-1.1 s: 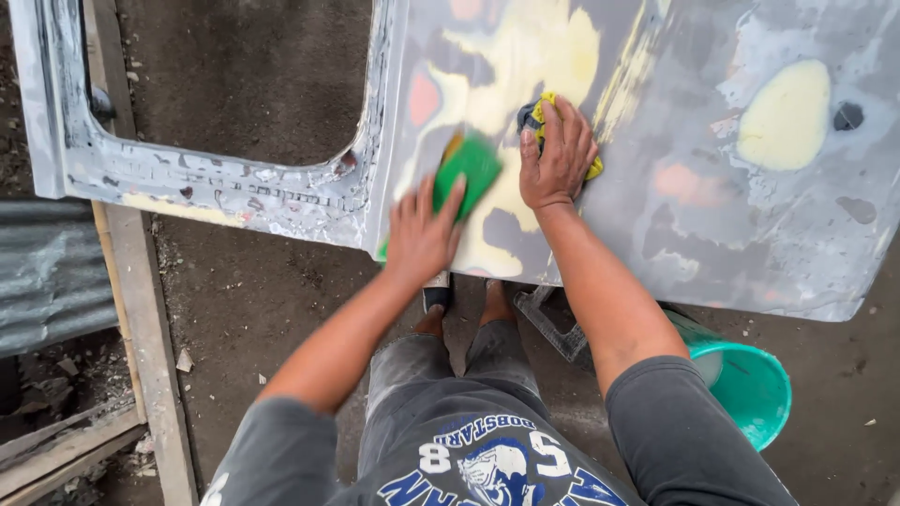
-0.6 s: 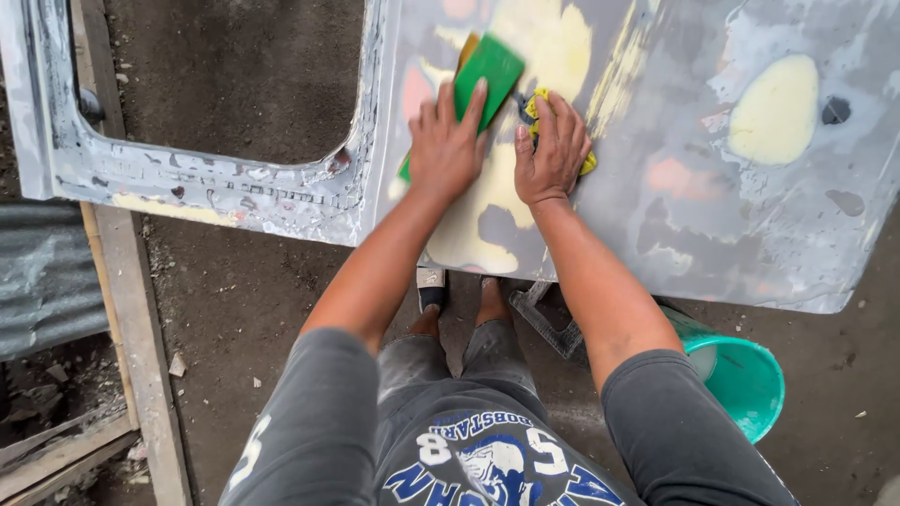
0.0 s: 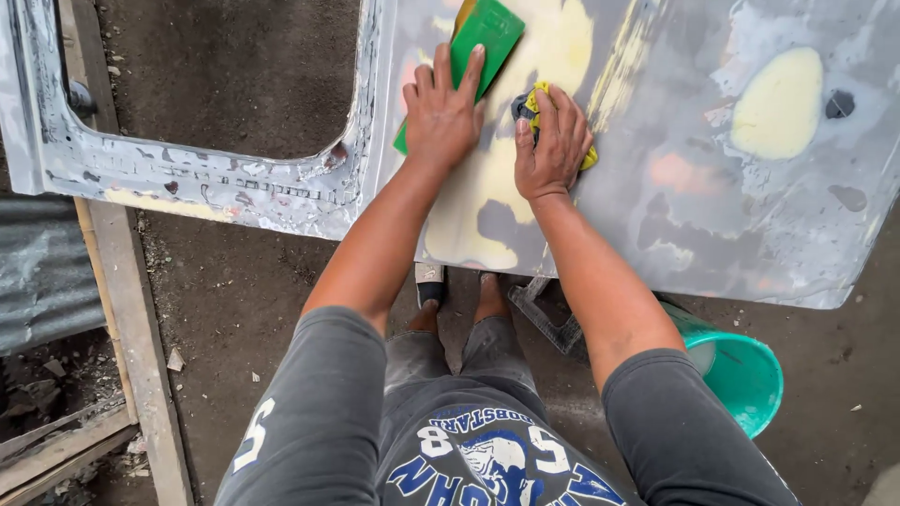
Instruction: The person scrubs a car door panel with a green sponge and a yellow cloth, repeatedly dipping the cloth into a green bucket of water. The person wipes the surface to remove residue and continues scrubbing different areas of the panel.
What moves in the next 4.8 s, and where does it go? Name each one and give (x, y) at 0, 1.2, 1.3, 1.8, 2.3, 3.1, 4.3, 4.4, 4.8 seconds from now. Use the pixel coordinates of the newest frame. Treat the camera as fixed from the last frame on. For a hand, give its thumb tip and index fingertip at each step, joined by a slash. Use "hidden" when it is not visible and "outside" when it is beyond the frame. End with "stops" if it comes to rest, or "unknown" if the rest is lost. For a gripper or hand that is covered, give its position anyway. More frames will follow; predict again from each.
green sanding sponge block: (458, 79) (454, 119) (463, 87) (449, 141) (416, 235) (436, 167) (415, 207) (406, 216) (378, 197)
yellow cloth: (553, 125) (552, 126) (553, 125) (553, 126) (549, 128) (550, 130) (541, 101) (555, 6) (439, 27)
left hand: (480, 115)/(477, 55) (476, 144)/(477, 89) (483, 124)/(484, 64) (468, 170)/(471, 120) (436, 258)/(443, 214) (456, 196)/(461, 146) (433, 240)/(436, 190) (424, 249)/(425, 199) (406, 218)/(378, 174)
right hand: (521, 122)/(538, 92) (518, 124)/(537, 93) (520, 123)/(538, 94) (517, 124)/(538, 93) (516, 127)/(536, 96) (515, 127)/(535, 97) (537, 117)/(537, 75) (541, 25)/outside (419, 50)/outside

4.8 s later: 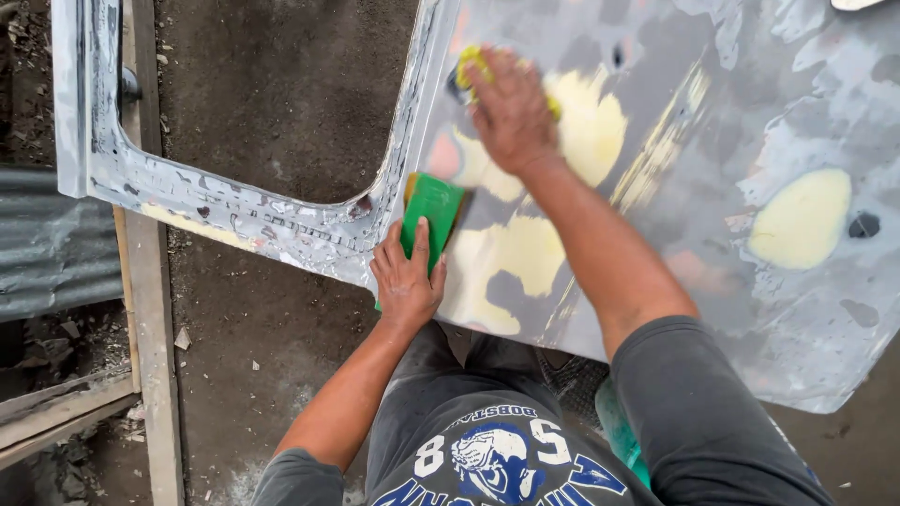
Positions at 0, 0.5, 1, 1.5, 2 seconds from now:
green sanding sponge block: (419, 239) (413, 249) (439, 254) (559, 285) (649, 316)
yellow cloth: (492, 84) (483, 255) (478, 257) (641, 340) (686, 347)
left hand: (442, 260)/(422, 219) (428, 254)/(400, 217) (443, 252)/(437, 221) (567, 273)/(571, 271) (669, 309)/(664, 308)
right hand: (473, 109)/(471, 63) (479, 285)/(465, 254) (479, 291)/(471, 259) (659, 351)/(672, 335) (711, 388)/(718, 375)

